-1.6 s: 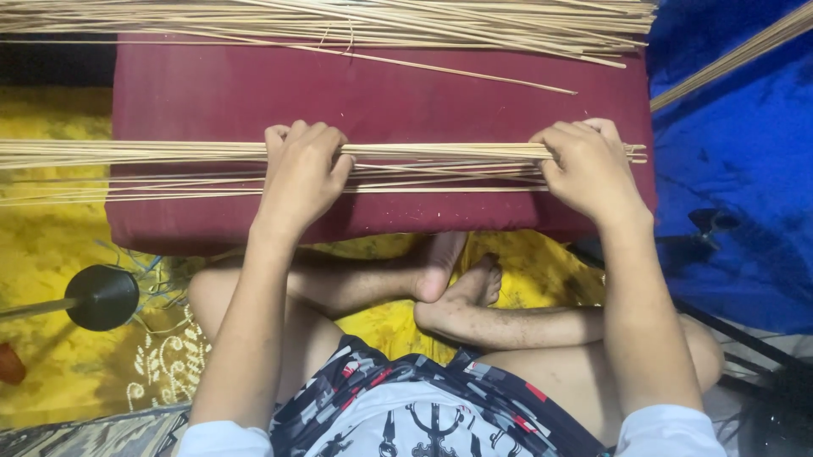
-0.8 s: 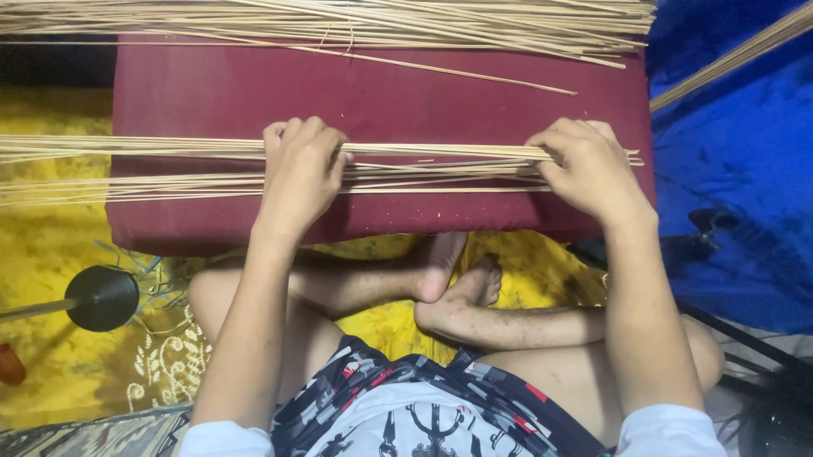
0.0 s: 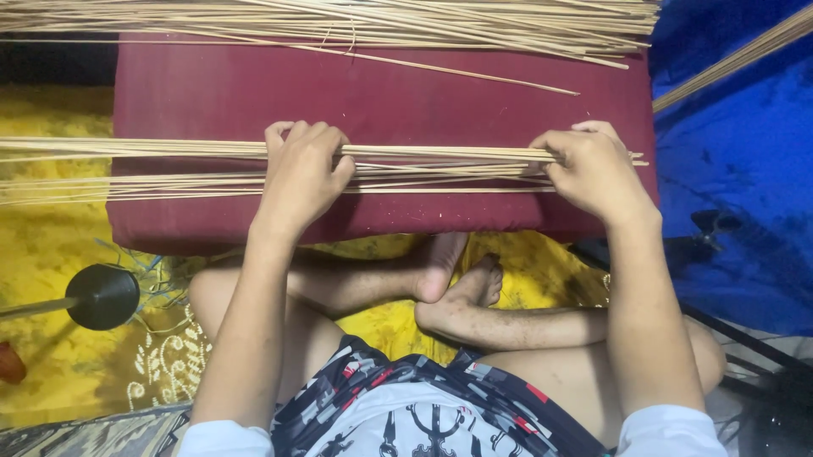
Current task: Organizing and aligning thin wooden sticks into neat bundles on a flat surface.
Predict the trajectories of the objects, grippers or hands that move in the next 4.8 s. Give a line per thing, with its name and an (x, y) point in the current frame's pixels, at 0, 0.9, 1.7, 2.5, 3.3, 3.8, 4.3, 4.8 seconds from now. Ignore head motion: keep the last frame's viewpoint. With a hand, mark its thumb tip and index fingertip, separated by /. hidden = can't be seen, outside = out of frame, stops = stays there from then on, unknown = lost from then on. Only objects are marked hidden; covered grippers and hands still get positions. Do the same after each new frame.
right hand: (552, 168)/(534, 156) (539, 168)/(532, 158) (544, 158)/(536, 148) (545, 163)/(538, 149) (546, 172)/(536, 151) (537, 164)/(531, 152) stops

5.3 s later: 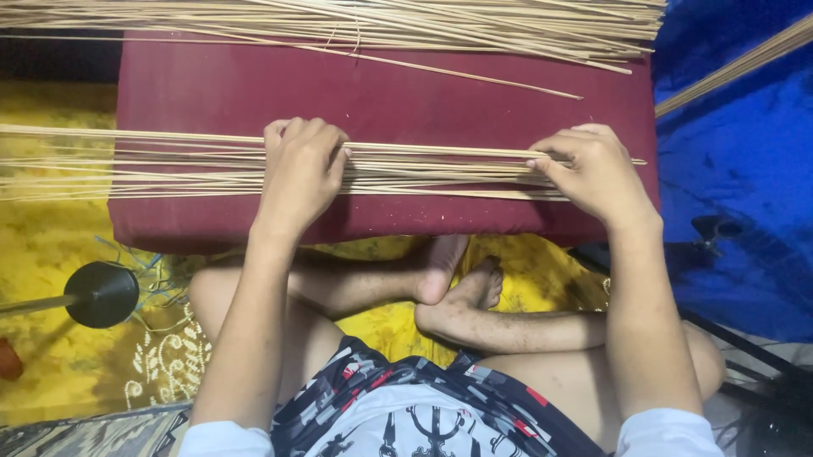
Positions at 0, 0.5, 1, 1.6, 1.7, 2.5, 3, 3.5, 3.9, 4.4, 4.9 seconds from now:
small bundle of thin wooden sticks: (362, 164) (362, 165) (364, 165) (365, 166) (365, 166) (364, 166) (365, 168) (356, 173) (356, 179) (354, 184) (356, 194)
left hand: (344, 156)/(345, 148) (352, 154)/(352, 151) (352, 150)/(352, 147) (352, 148)/(350, 148) (351, 149)/(348, 149) (350, 149)/(350, 147) (347, 151)/(349, 146) (341, 157)/(342, 133) (359, 194)/(342, 158) (356, 197)/(338, 158) (340, 195)/(323, 196)
right hand: (533, 164)/(531, 154) (538, 164)/(535, 149) (535, 162)/(534, 155) (534, 165)/(534, 155) (534, 164)/(534, 155) (538, 160)/(536, 152) (537, 161)/(534, 154) (533, 168)/(529, 135) (508, 204)/(513, 175) (507, 213)/(516, 186) (557, 214)/(582, 155)

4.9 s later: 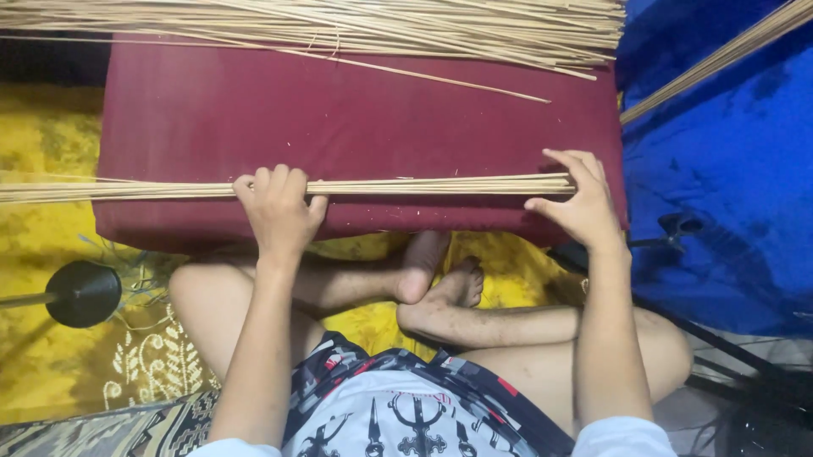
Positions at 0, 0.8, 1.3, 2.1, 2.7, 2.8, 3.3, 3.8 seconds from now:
left hand: (318, 190)/(301, 189) (315, 185)/(308, 178) (311, 184)/(300, 184) (324, 187)/(308, 188) (311, 200)/(289, 191) (292, 194)/(279, 196) (313, 178)/(294, 191) (315, 169)/(303, 181)
right hand: (526, 208)/(548, 152) (659, 154)/(603, 120) (570, 154)/(526, 143) (530, 177)/(524, 167) (572, 172)/(546, 152) (611, 171)/(564, 134) (655, 157)/(570, 108) (563, 151)/(483, 166)

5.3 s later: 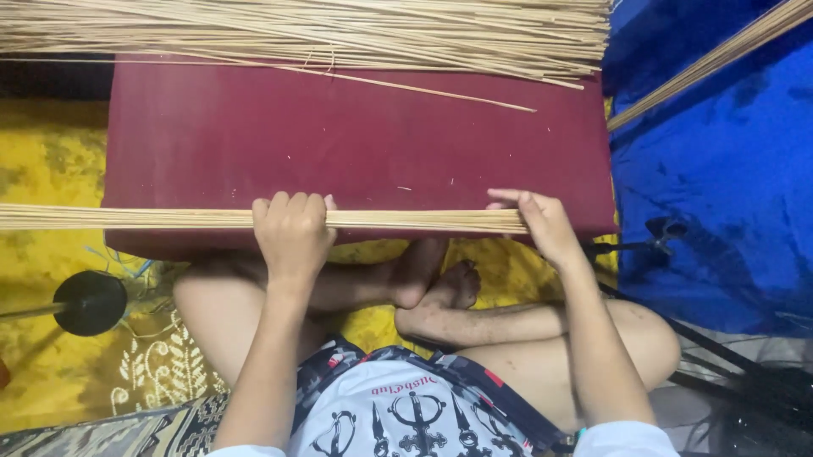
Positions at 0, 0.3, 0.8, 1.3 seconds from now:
small bundle of thin wooden sticks: (311, 218) (317, 212) (306, 182) (305, 184)
left hand: (325, 199)/(315, 215) (318, 199)/(301, 211) (286, 174)/(273, 186) (330, 193)/(285, 193)
right hand: (518, 188)/(492, 190) (528, 193)/(529, 219) (518, 172)/(519, 136) (488, 182)/(488, 166)

